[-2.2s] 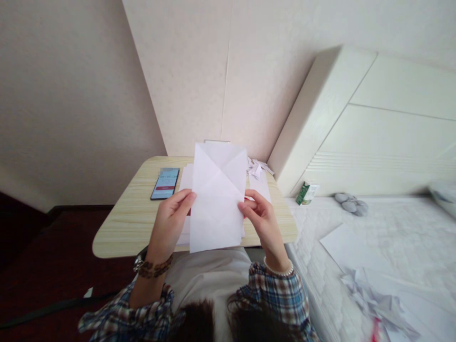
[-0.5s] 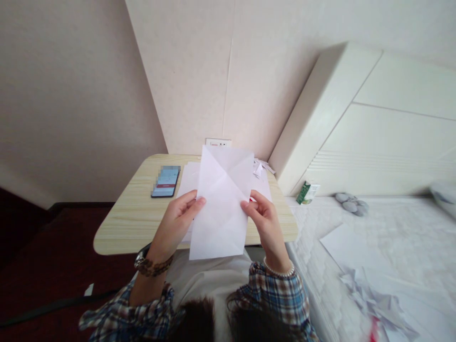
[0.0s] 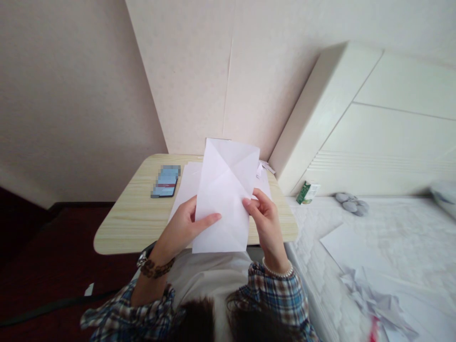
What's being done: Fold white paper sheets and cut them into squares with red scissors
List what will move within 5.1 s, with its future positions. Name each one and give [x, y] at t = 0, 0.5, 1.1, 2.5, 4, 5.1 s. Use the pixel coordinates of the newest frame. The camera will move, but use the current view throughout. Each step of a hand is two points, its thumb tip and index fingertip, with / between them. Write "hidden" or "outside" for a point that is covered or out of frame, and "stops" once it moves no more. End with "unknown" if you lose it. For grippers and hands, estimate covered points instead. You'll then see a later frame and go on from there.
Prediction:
creased white paper sheet: [224, 195] [225, 195] [223, 198] [219, 211] [220, 220] [220, 215]
left hand: [223, 213]/[219, 200] [222, 212]/[221, 201] [210, 199]/[215, 199] [206, 202]/[211, 201] [219, 211]/[220, 216] [214, 207]/[216, 211]
right hand: [243, 199]/[241, 195] [245, 197]/[242, 195] [242, 201]/[239, 201] [242, 204]/[236, 203] [233, 206]/[232, 212] [232, 209]/[232, 212]

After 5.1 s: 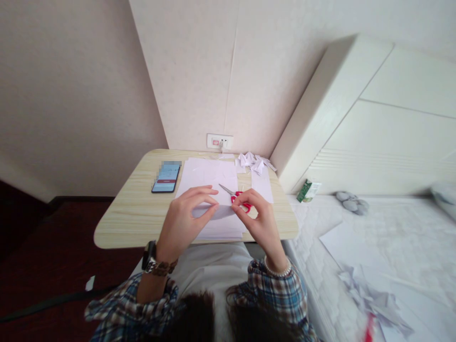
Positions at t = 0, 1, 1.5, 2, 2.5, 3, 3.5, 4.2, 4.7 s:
creased white paper sheet: [222, 211] [229, 213] [225, 206] [217, 202] [219, 203] [218, 203] [217, 200] [224, 203] [226, 209]
left hand: [216, 203]/[218, 207] [212, 197]/[216, 194] [220, 204]/[219, 195] [213, 197]/[213, 188] [211, 197]/[213, 186] [210, 197]/[212, 184] [209, 195]/[211, 182] [221, 207]/[219, 190] [222, 207]/[221, 193]
right hand: [234, 205]/[234, 209] [253, 194]/[254, 199] [252, 194]/[253, 190] [244, 204]/[248, 180] [242, 209]/[239, 187] [242, 211]/[236, 189] [237, 216]/[234, 187] [240, 210]/[235, 196] [238, 214]/[230, 210]

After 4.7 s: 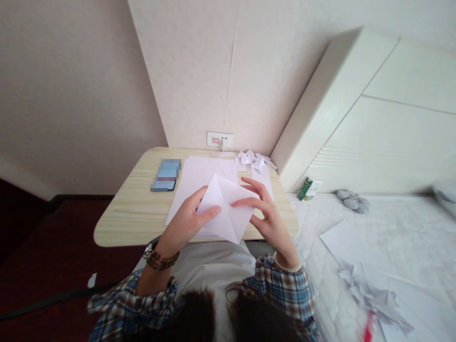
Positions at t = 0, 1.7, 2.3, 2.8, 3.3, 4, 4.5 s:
creased white paper sheet: [227, 207] [227, 205] [242, 197] [228, 198] [227, 200] [223, 206] [224, 202]
left hand: [223, 204]/[222, 191] [194, 199]/[219, 179] [223, 203]/[221, 195] [213, 193]/[206, 192] [210, 194]/[202, 192] [210, 194]/[209, 191] [208, 192]/[208, 188]
right hand: [240, 212]/[232, 207] [250, 199]/[247, 205] [261, 191]/[256, 203] [253, 192]/[257, 184] [248, 195]/[253, 195] [244, 198]/[246, 188] [238, 207]/[239, 187]

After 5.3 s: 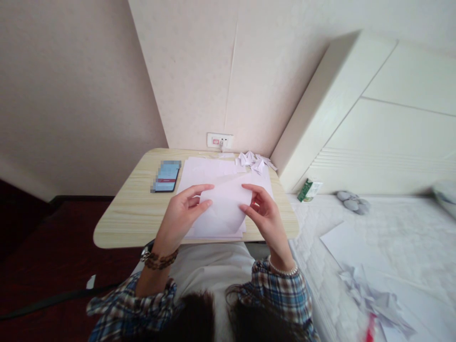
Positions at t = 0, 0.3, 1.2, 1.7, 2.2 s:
left hand: [214, 200]/[213, 188] [217, 203]/[217, 193] [214, 196]/[216, 197] stops
right hand: [240, 205]/[242, 188] [244, 202]/[244, 188] [242, 199]/[238, 197] [244, 199]/[242, 205] [246, 198]/[244, 205]

